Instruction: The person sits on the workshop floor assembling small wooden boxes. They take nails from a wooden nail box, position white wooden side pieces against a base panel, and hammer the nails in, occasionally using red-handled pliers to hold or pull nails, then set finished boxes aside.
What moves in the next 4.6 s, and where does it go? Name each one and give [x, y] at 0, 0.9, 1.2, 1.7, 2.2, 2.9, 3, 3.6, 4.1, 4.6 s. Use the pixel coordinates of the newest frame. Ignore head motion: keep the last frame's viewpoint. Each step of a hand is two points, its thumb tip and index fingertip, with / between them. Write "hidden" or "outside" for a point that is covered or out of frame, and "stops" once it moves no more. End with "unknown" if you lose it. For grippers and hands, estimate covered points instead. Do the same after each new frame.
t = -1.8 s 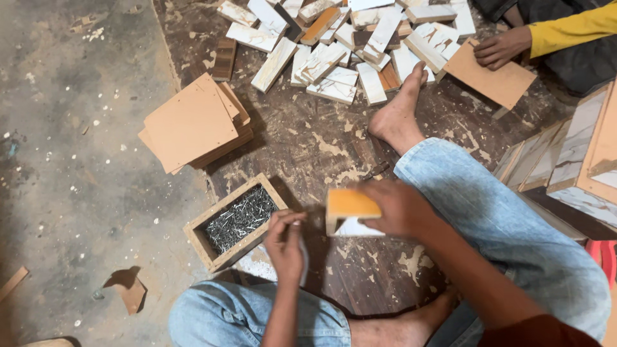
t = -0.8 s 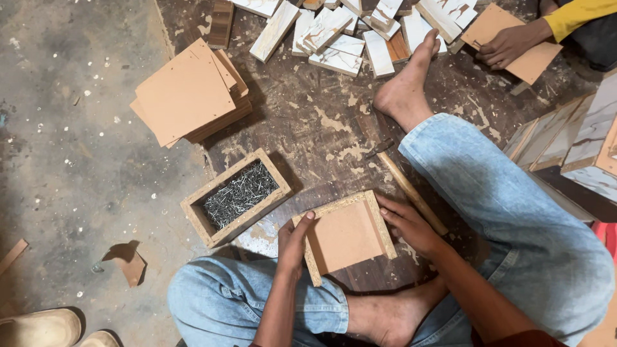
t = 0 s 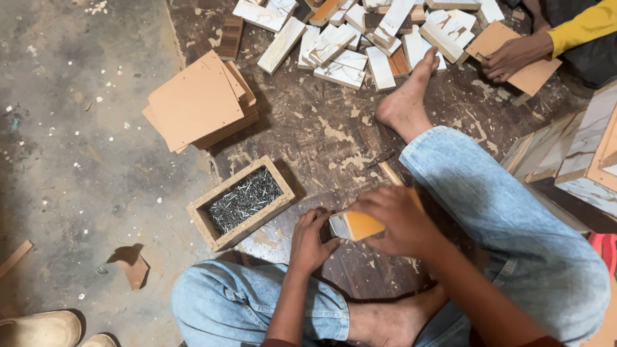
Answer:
small wooden box with tan base and white and orange sides: [368, 222] [376, 222] [381, 219] [380, 216] [379, 217] [377, 215] stops
hammer with wooden handle: [400, 187] [400, 187] [400, 187] [410, 192] [442, 205] [398, 263] [407, 266] [412, 244] [327, 204] [336, 206]
left hand: [338, 243]/[330, 214] [347, 230]/[351, 225] [349, 229]/[348, 219] [346, 227]/[342, 213] [346, 228]/[341, 214] [346, 228]/[339, 212] [346, 227]/[340, 212] [355, 241]/[328, 202] [351, 237]/[337, 206] [355, 240]/[338, 205]
right hand: [362, 244]/[352, 208] [359, 244]/[349, 212] [359, 242]/[349, 208] [406, 220]/[419, 187] [451, 252]/[434, 254] [427, 306]/[430, 286] [429, 305]/[429, 286] [406, 293]/[415, 266] [363, 238]/[356, 202] [366, 237]/[360, 207]

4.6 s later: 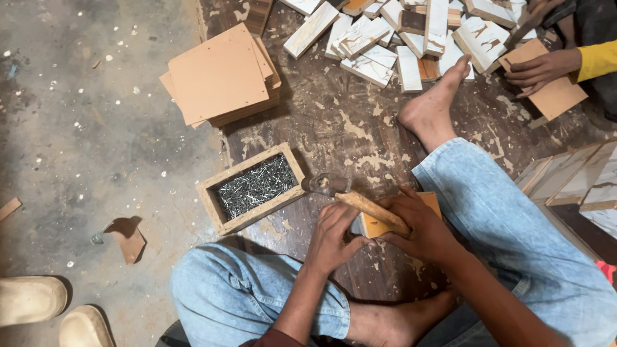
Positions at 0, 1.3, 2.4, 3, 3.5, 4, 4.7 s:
small wooden box with tan base and white and orange sides: [395, 217] [397, 216] [398, 215] [391, 215] [364, 167] [363, 166] [379, 179]
hammer with wooden handle: [368, 207] [473, 291] [424, 276] [440, 246] [466, 226] [425, 173] [428, 190]
left hand: [371, 242]/[358, 205] [375, 238]/[364, 201] [371, 239]/[364, 202] [365, 236]/[362, 196] [380, 199]/[383, 184] [363, 193]/[366, 179] [363, 192]/[353, 178]
right hand: [383, 241]/[381, 209] [437, 318]/[449, 286] [437, 316]/[435, 284] [446, 296]/[452, 265] [464, 271]/[468, 242] [427, 200]/[437, 172] [414, 188]/[403, 185]

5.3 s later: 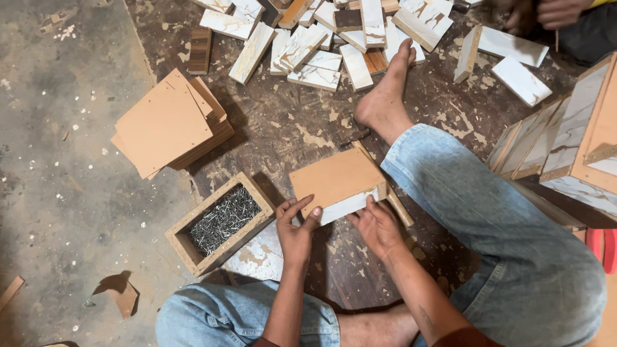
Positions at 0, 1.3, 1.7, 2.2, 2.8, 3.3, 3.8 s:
small wooden box with tan base and white and orange sides: [338, 186] [322, 184] stops
hammer with wooden handle: [388, 189] [416, 201] [406, 230] [399, 232] [376, 237] [393, 239] [372, 228]
left hand: [320, 208]/[311, 195] [241, 209]/[240, 207] [342, 209]/[346, 204] [346, 204]/[351, 199] [345, 202]/[339, 188] [338, 210]/[336, 190] [333, 208]/[329, 187]
right hand: [368, 190]/[355, 182] [418, 231]/[403, 218] [403, 254]/[396, 245] [392, 259]/[389, 247] [384, 262]/[393, 252] [392, 259]/[405, 243] [379, 257]/[388, 254]

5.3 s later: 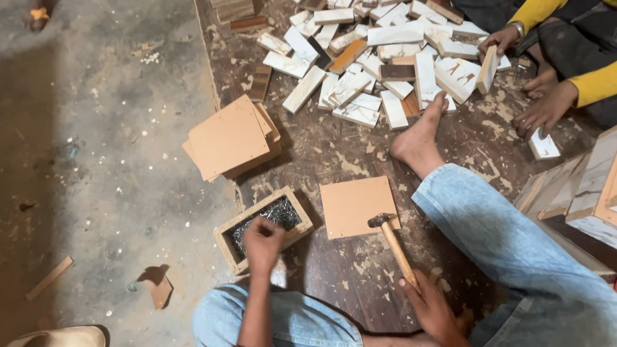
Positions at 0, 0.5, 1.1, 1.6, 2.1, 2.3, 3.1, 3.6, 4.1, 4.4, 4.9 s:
hammer with wooden handle: [398, 255] [398, 255] [380, 259] [378, 258] [379, 262] [384, 254] [408, 248] [407, 251] [392, 262] [394, 259] [394, 266]
left hand: [281, 223]/[277, 225] [340, 230]/[345, 224] [343, 230]/[338, 215] [343, 233]/[333, 215] [333, 235]/[331, 222] [334, 239]/[331, 224] [284, 221]/[282, 219] [367, 229]/[370, 225] [364, 226]/[360, 212] [365, 229]/[359, 209] [351, 230]/[347, 215]
right hand: [400, 276]/[403, 274] [399, 280]/[404, 281] [391, 288]/[395, 288] [386, 284]/[392, 284] [386, 283]/[391, 272] [392, 280]/[393, 276] [406, 273]/[408, 283] [405, 275]/[409, 283] [402, 290]/[408, 282] [401, 286]/[410, 277] [399, 284]/[407, 267]

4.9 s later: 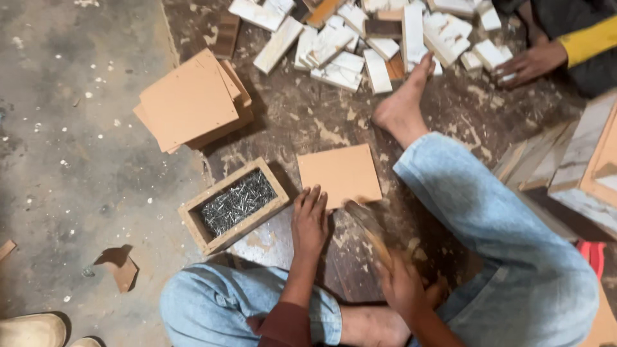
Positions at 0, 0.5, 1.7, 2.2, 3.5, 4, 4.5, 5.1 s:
hammer with wooden handle: [374, 239] [369, 228] [373, 194] [394, 214] [407, 248] [407, 248] [404, 248] [403, 238]
small steel nail: hidden hidden hidden hidden hidden [320, 207] [357, 201] [355, 201]
left hand: [330, 204]/[326, 187] [332, 205]/[328, 188] [334, 215]/[338, 193] [342, 213]/[340, 195] [242, 198]/[236, 200] [319, 207]/[320, 197] [355, 202]/[359, 197] [359, 205]/[356, 178]
right hand: [378, 257]/[386, 239] [381, 260]/[388, 249] [357, 213]/[363, 208] [410, 254]/[413, 211] [403, 272]/[414, 234] [400, 273]/[414, 235] [398, 274]/[412, 236] [421, 281]/[420, 237]

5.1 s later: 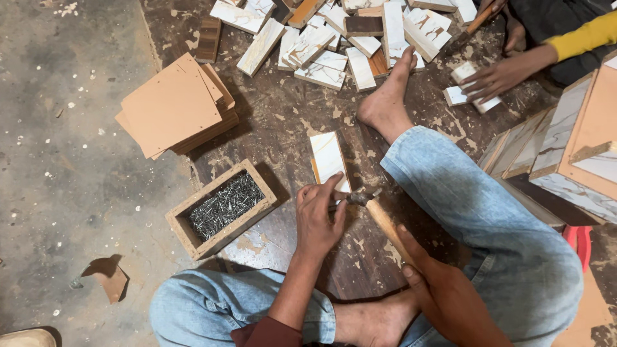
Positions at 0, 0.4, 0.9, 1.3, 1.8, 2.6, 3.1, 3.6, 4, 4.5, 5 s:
small wooden box with tan base and white and orange sides: [330, 165] [329, 165] [333, 168] [333, 167] [333, 168] [337, 168] [339, 170] [329, 174] [333, 178] stops
hammer with wooden handle: [389, 231] [391, 228] [396, 225] [430, 237] [385, 222] [398, 224] [391, 201] [393, 212] stops
left hand: [345, 201]/[340, 173] [343, 201]/[336, 165] [348, 206]/[341, 176] [340, 210]/[337, 177] [341, 207]/[334, 176] [344, 207]/[339, 177] [355, 206]/[341, 181] [342, 211]/[329, 187] [341, 205]/[329, 187] [343, 201]/[331, 183] [345, 202]/[334, 182]
right hand: [409, 272]/[405, 228] [404, 266]/[402, 224] [406, 265]/[406, 224] [421, 256]/[426, 215] [400, 265]/[398, 233] [402, 258]/[398, 223] [395, 225]/[401, 188] outside [498, 299]/[530, 293] [493, 298]/[533, 299] [500, 297]/[530, 298]

